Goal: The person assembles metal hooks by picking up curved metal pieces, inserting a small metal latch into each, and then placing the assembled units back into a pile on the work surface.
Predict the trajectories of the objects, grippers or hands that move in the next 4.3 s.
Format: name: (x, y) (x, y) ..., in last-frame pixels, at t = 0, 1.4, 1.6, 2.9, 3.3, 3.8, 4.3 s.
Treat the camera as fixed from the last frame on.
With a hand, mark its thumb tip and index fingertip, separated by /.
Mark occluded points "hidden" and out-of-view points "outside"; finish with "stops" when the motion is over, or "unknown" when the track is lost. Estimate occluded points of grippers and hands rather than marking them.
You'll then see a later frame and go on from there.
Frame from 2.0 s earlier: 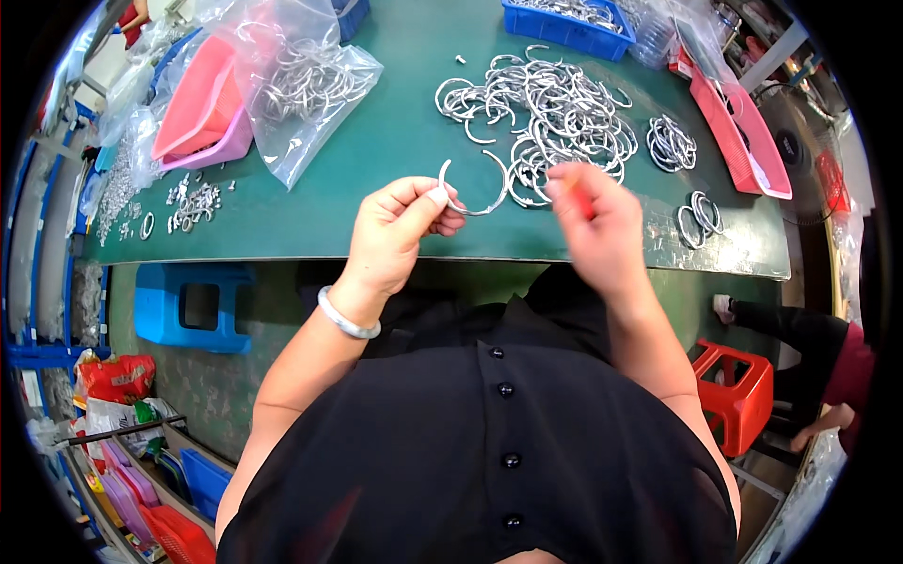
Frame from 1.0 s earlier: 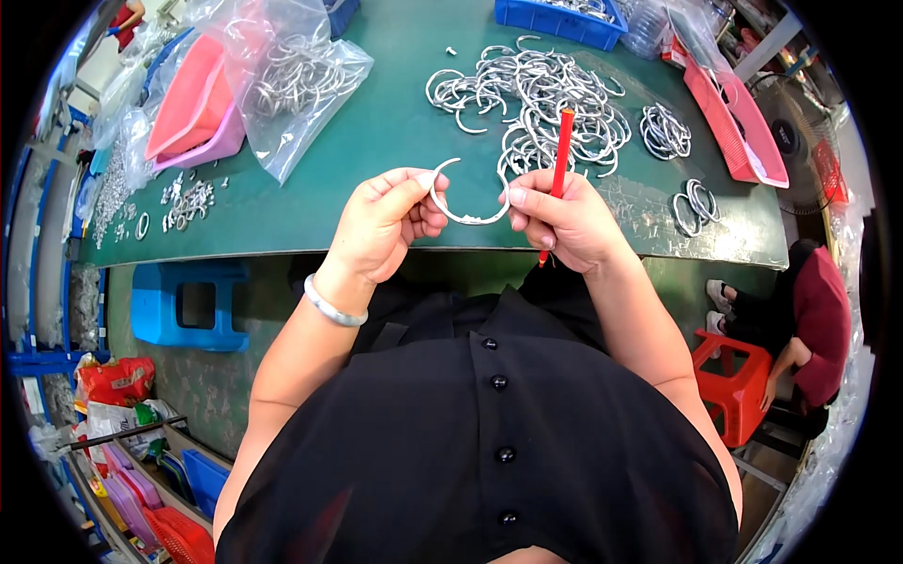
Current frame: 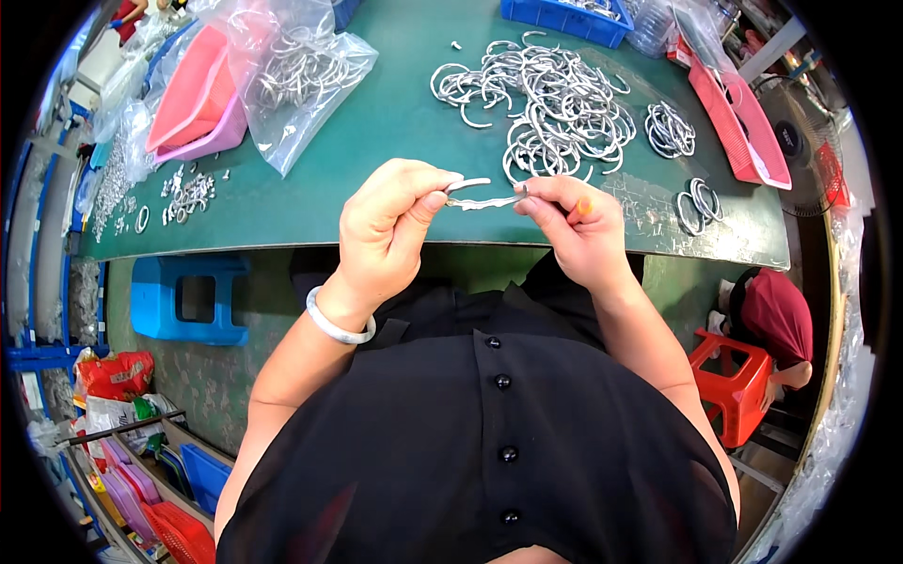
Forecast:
red pencil: (583, 210) (581, 170) (583, 163) (583, 194) (614, 203) (618, 210) (601, 181)
silver hinged open ring: (483, 195) (484, 182) (483, 181) (401, 188) hidden hidden hidden
left hand: (440, 191)/(452, 179) (443, 190)/(464, 182) (442, 186)/(462, 181) (427, 181)/(445, 192) (242, 4)/(251, 9) outside outside
right hand: (530, 206)/(525, 193) (528, 173)/(522, 173) (530, 171)/(526, 184) (533, 195)/(528, 204) (574, 194)/(563, 198) (579, 198)/(570, 200) (577, 184)/(576, 182)

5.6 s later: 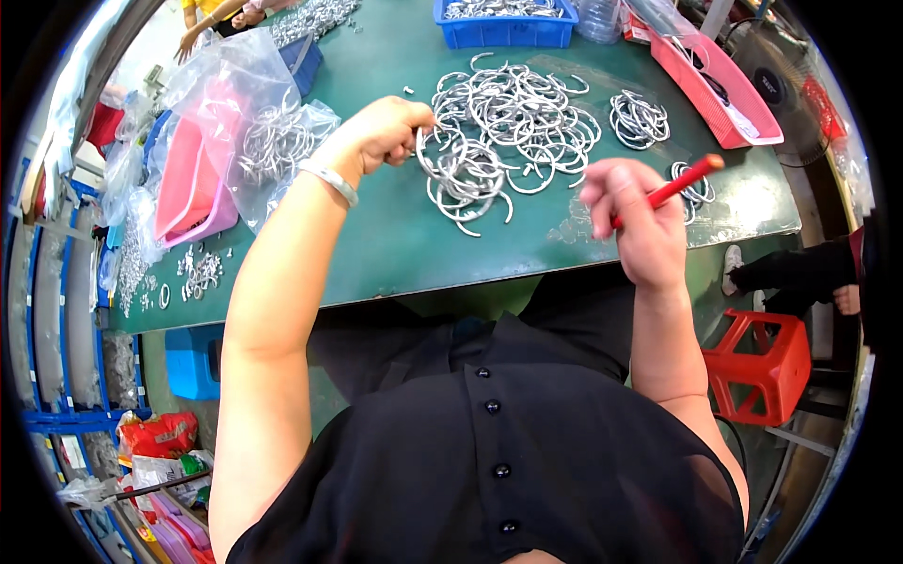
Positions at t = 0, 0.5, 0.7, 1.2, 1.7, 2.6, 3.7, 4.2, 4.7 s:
red pencil: (663, 193) (661, 186) (652, 192) (561, 225) (557, 226) (550, 231) (540, 255) (520, 253) (550, 248)
silver hinged open ring: (440, 149) (435, 156) (429, 173) (460, 223) (464, 229) (461, 231) (459, 236) (453, 241) (464, 233)
left hand: (436, 122)/(423, 133) (414, 133)/(408, 150) (404, 151)/(405, 174) (420, 209)/(430, 229) (421, 219)/(433, 238) (423, 221)/(436, 241) (429, 232)/(448, 213) (441, 237)/(463, 227) (425, 240)/(432, 219)
right hand: (621, 174)/(595, 177) (663, 148)/(620, 144) (633, 152)/(602, 145) (511, 224)/(510, 203) (507, 226)/(507, 207) (498, 236)/(503, 209) (497, 251)/(501, 238) (475, 264)/(480, 242) (502, 239)/(513, 209)

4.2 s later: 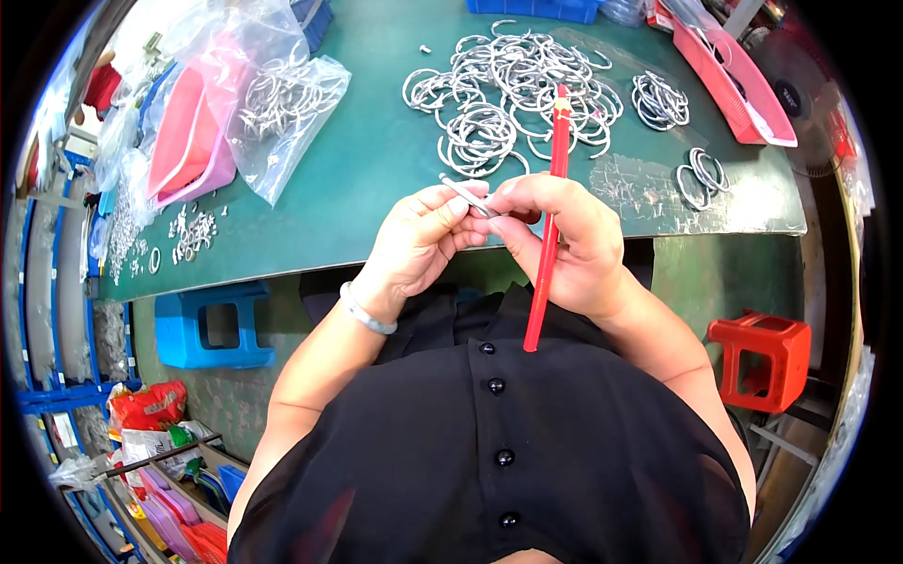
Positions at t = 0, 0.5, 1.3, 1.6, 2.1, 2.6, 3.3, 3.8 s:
red pencil: (552, 214) (579, 214) (578, 213) (574, 206) (568, 201) (557, 204) (565, 206) (562, 215)
silver hinged open ring: (474, 199) (487, 191) (509, 201) (519, 202) (501, 188) (493, 202) (493, 204) (419, 201)
left hand: (459, 195)/(481, 188) (443, 197)/(452, 175) (472, 222)/(482, 198) (483, 228)/(492, 202) (494, 223)/(486, 209) (492, 240)/(486, 228) (468, 234)/(465, 224) (444, 179)/(459, 191)
right hand: (501, 223)/(511, 198) (527, 201)/(543, 169) (526, 198)/(537, 167) (523, 199)/(533, 168) (518, 198)/(523, 166) (510, 202)/(511, 171) (515, 206)/(521, 171) (516, 214)/(519, 177)

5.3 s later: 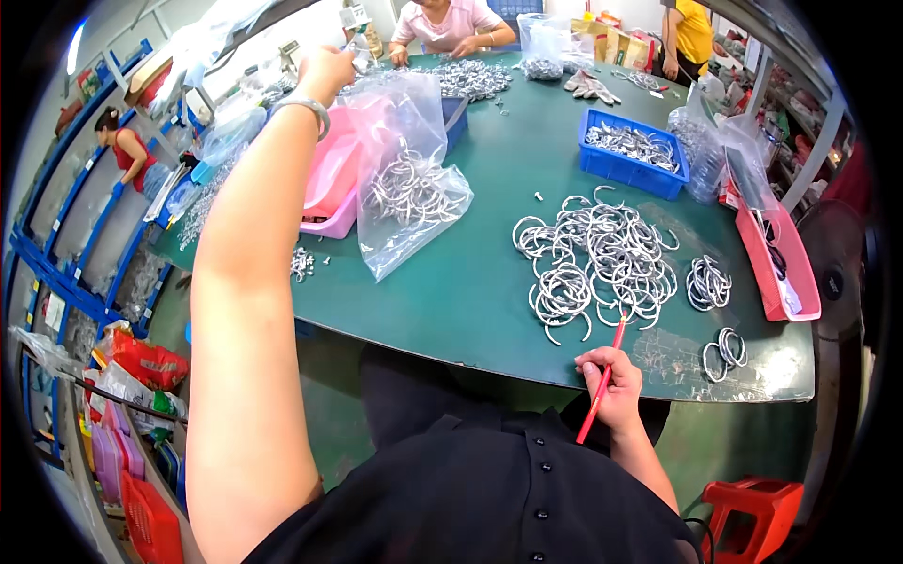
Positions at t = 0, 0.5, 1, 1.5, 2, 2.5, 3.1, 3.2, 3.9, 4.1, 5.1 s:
red pencil: (602, 381) (601, 376) (602, 372) (603, 370) (601, 371) (619, 365) (628, 358) (628, 359) (623, 361) stops
silver hinged open ring: hidden hidden (538, 236) (536, 236) (532, 250) (572, 298) (569, 326) stops
left hand: (355, 51)/(351, 59) (389, 96)/(381, 100) (417, 75)/(395, 75) (531, 221)/(523, 220) (534, 226)/(528, 232) (557, 278)/(554, 288) (535, 308)/(548, 324) (536, 311)/(549, 326) (535, 315)/(542, 328) stops
right hand: (588, 363)/(590, 356) (587, 361)/(590, 353) (586, 360)/(590, 353) (587, 357)/(590, 349) (586, 358)/(590, 351) (601, 344)/(603, 333) (600, 335)/(607, 324) (601, 336)/(608, 325) (595, 340)/(600, 329) stops

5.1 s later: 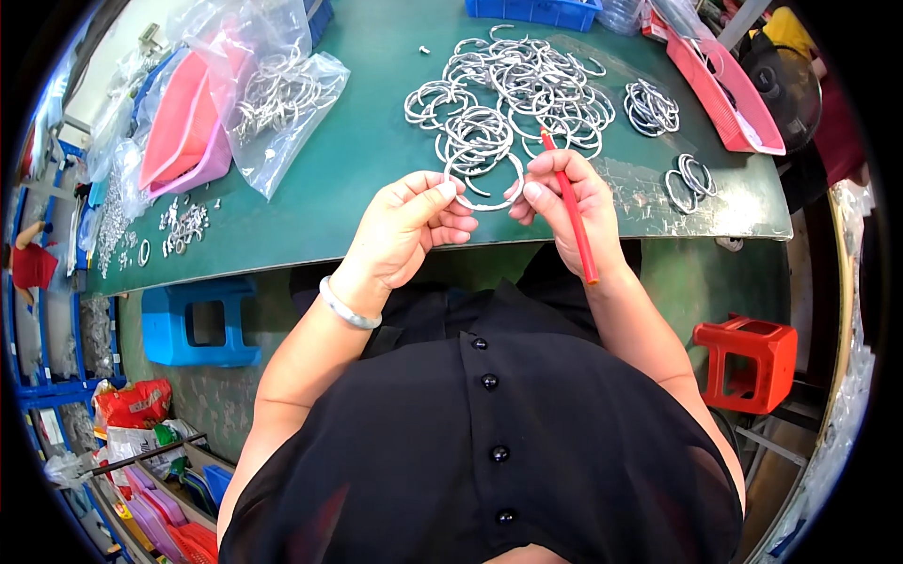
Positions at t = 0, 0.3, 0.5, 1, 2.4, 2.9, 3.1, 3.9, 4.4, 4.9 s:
red pencil: (571, 204) (573, 207) (573, 207) (572, 208) (548, 210) (548, 206) (551, 217) (557, 230) (571, 222) (579, 220)
silver hinged open ring: (484, 180) (485, 182) (485, 182) (484, 184) (470, 211) (482, 219) (473, 224) (451, 178) outside hidden
left hand: (447, 181)/(460, 187) (446, 182)/(460, 189) (447, 183)/(461, 189) (445, 181)/(460, 187) (471, 211)/(482, 226) (476, 208)/(488, 225) (459, 192)/(471, 198) (417, 155)/(420, 147) outside (223, 29)/(207, 48)
right hand: (532, 185)/(532, 169) (531, 185)/(531, 168) (530, 186)/(533, 169) (528, 190)/(531, 172) (507, 198)/(511, 177) (508, 193)/(512, 173) (512, 203)/(514, 183) (520, 225)/(524, 211) (536, 210)/(539, 201) (543, 209)/(547, 199)

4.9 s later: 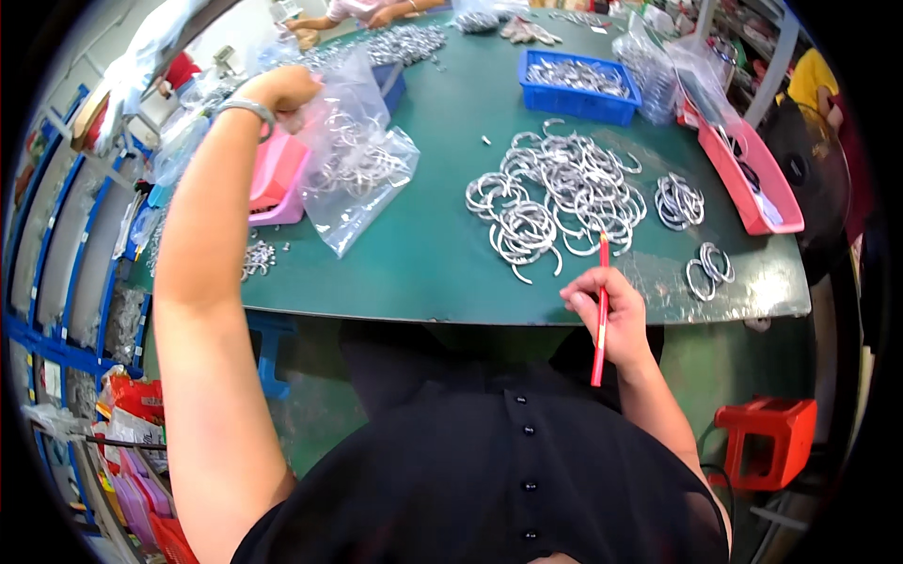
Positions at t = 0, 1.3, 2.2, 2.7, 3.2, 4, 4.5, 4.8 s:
red pencil: (602, 307) (597, 286) (595, 284) (594, 288) (594, 288) (622, 277) (612, 282) (601, 287)
silver hinged open ring: hidden (487, 199) (493, 174) (484, 168) (513, 159) (558, 249) (539, 263) (531, 266)
left hand: (308, 91)/(291, 104) (478, 183)/(471, 187) (478, 165)/(477, 169) (473, 168)/(473, 173) (495, 177)/(491, 181) (521, 266)/(529, 254) (503, 274)/(511, 253) (497, 273)/(502, 256)
right hand: (573, 297)/(577, 289) (579, 274)/(582, 266) (576, 272)/(580, 266) (576, 274)/(580, 267) (577, 275)/(581, 269) (588, 258)/(585, 254) (574, 262)/(576, 251) (569, 266)/(568, 257)

